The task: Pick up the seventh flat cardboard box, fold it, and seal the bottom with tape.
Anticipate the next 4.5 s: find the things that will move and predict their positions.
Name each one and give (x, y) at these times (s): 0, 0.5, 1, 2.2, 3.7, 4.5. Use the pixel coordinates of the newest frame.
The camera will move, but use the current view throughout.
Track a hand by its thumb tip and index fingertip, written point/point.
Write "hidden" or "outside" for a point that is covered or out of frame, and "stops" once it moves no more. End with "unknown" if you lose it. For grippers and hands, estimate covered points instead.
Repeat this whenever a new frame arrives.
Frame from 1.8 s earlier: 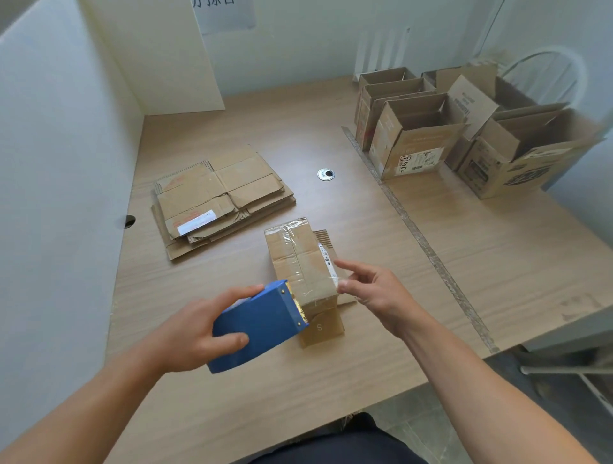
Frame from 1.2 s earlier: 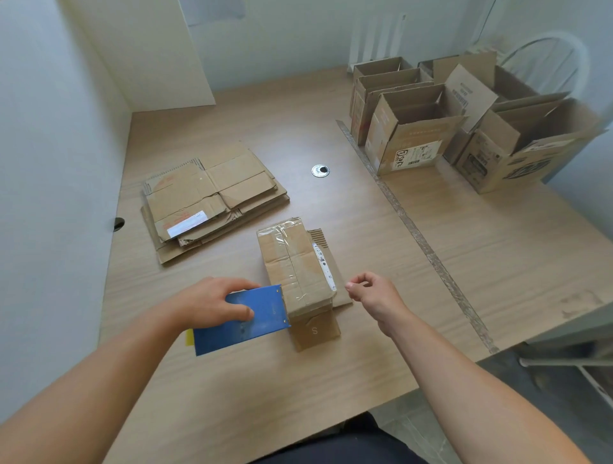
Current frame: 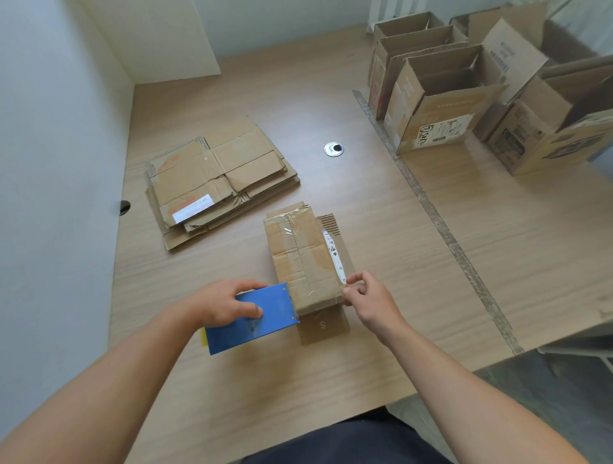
blue tape dispenser with yellowish tape roll: (250, 319) (250, 318) (254, 319) (245, 314) (237, 305) (227, 313)
left hand: (261, 308)/(271, 289) (264, 311)/(271, 288) (263, 309)/(273, 289) (252, 315)/(263, 290) (260, 292)/(261, 277) (287, 302)/(283, 294)
right hand: (344, 290)/(345, 286) (349, 291)/(347, 289) (337, 303)/(327, 296) (311, 296)/(294, 271) (303, 298)/(292, 271) (326, 286)/(326, 271)

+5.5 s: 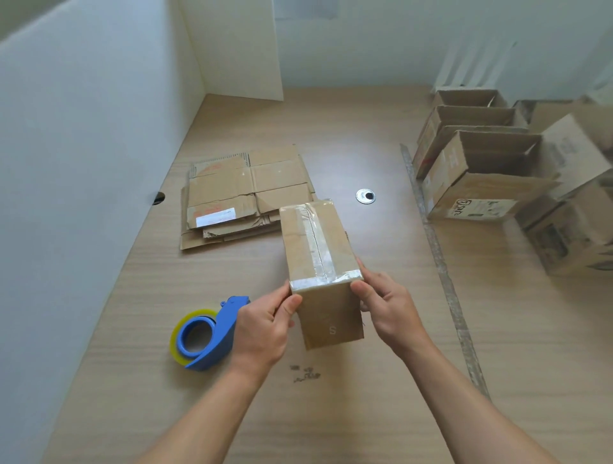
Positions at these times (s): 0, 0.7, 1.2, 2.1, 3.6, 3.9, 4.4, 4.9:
small narrow cardboard box: (322, 268) (338, 237) (325, 258) (326, 261) (323, 253) (326, 254) (331, 269) (317, 317)
left hand: (299, 294)/(302, 275) (316, 273)/(307, 246) (305, 317)/(284, 254) (287, 301)/(303, 254) (297, 248)/(271, 241) (268, 249)/(273, 247) (278, 262)/(260, 235) (278, 328)/(260, 291)
right hand: (351, 277)/(351, 254) (362, 267)/(368, 236) (368, 230)/(377, 207) (377, 237)/(370, 227) (359, 242)/(397, 200) (380, 242)/(398, 206) (391, 257)/(374, 250) (369, 305)/(371, 292)

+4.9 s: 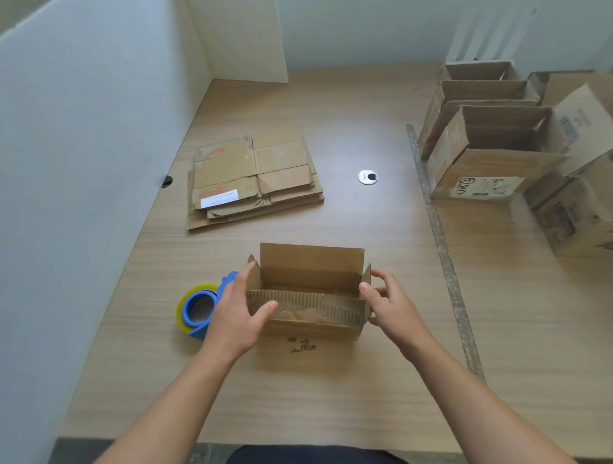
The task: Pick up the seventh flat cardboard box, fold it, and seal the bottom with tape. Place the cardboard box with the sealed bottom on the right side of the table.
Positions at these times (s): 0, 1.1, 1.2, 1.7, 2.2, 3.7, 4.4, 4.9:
small narrow cardboard box: (309, 292) (298, 297) (298, 298) (300, 297) (306, 285) (502, 225) (486, 217) (494, 219)
left hand: (273, 301)/(256, 267) (258, 321)/(261, 307) (254, 326)/(259, 319) (253, 329)/(236, 287) (268, 317)/(265, 301) (447, 222)/(439, 200) (455, 228)/(446, 206) (438, 227)/(429, 207)
right hand: (360, 280)/(364, 269) (340, 269)/(349, 267) (339, 268)/(348, 271) (370, 278)/(366, 268) (338, 318)/(364, 270) (544, 238)/(575, 220) (527, 235)/(542, 231) (535, 251)/(534, 255)

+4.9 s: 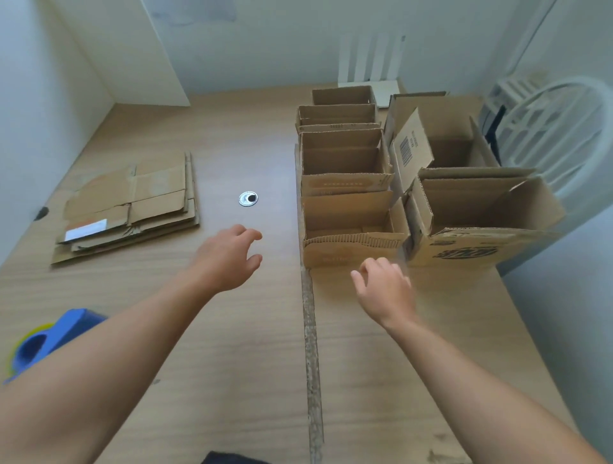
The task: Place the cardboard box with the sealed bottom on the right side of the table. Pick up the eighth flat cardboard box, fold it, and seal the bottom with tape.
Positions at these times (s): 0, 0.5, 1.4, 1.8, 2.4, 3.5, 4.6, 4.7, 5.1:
cardboard box with white labels and red print: (125, 199) (125, 199) (119, 194) (130, 203) (133, 205) (125, 310) (143, 299) (144, 303) (150, 290)
left hand: (259, 252)/(258, 232) (122, 263)/(122, 250) (67, 213)/(67, 209) (82, 211)/(67, 209) (71, 217)/(54, 194) (62, 357)/(85, 329) (37, 309)/(50, 316) (45, 308)/(59, 315) (16, 280)/(75, 286)
right hand: (355, 268)/(362, 272) (180, 252)/(194, 244) (136, 196)/(150, 188) (162, 185)/(190, 180) (169, 204)/(182, 188) (142, 343)/(188, 286) (202, 318)/(208, 275) (193, 303)/(198, 277) (209, 274)/(197, 268)

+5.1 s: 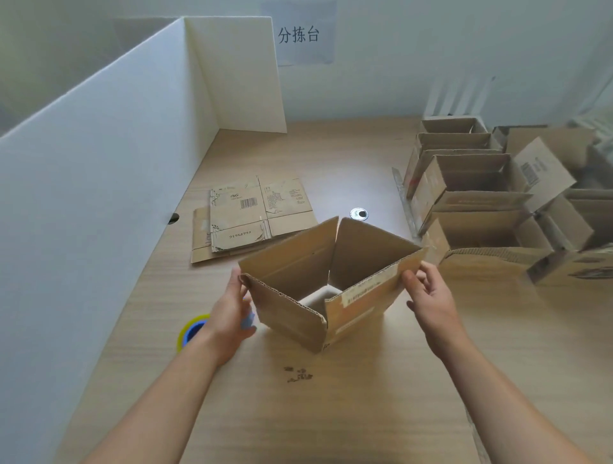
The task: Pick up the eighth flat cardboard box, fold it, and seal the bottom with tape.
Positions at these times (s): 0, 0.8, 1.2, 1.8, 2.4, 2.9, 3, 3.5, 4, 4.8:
cardboard box with white labels and red print: (331, 284) (326, 292) (327, 286) (327, 295) (339, 288) (347, 289) (337, 299) (313, 336) stops
left hand: (241, 264)/(265, 276) (288, 305)/(296, 279) (297, 312)/(300, 290) (307, 252)/(293, 220) (312, 280)/(309, 254) (315, 280)/(313, 253) (306, 290)/(305, 262) (286, 326)/(285, 299) (285, 332)/(286, 301) (222, 342)/(208, 307)
right hand: (403, 270)/(401, 263) (359, 324)/(354, 278) (357, 307)/(362, 271) (351, 292)/(383, 249) (372, 276)/(374, 250) (376, 275)/(380, 246) (367, 286)/(370, 255) (337, 323)/(329, 301) (299, 345)/(306, 316) (301, 338)/(299, 318)

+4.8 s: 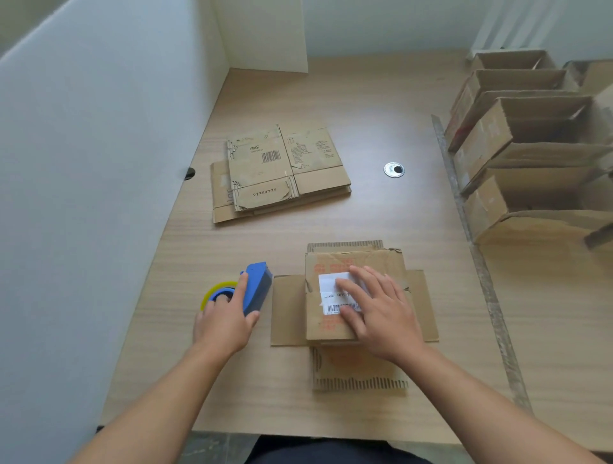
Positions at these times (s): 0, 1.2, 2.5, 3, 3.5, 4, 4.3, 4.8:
blue tape dispenser with yellowish tape roll: (239, 292) (346, 283) (396, 275) (392, 274) (396, 272) (415, 273) (431, 272) (340, 270)
cardboard box with white labels and red print: (352, 306) (365, 304) (373, 306) (373, 306) (371, 305) (379, 304) (378, 305) (364, 301)
left hand: (256, 306)/(239, 270) (302, 313)/(308, 269) (332, 301)/(355, 266) (326, 314)/(354, 275) (331, 304)/(351, 266) (336, 310)/(356, 270) (336, 295)/(360, 256) (292, 279)/(310, 263)
right hand: (344, 305)/(339, 284) (367, 284)/(360, 254) (437, 279)/(442, 287) (418, 283)/(427, 287) (404, 283)/(419, 276) (400, 276)/(406, 288) (398, 276)/(405, 288) (398, 275)/(397, 274)

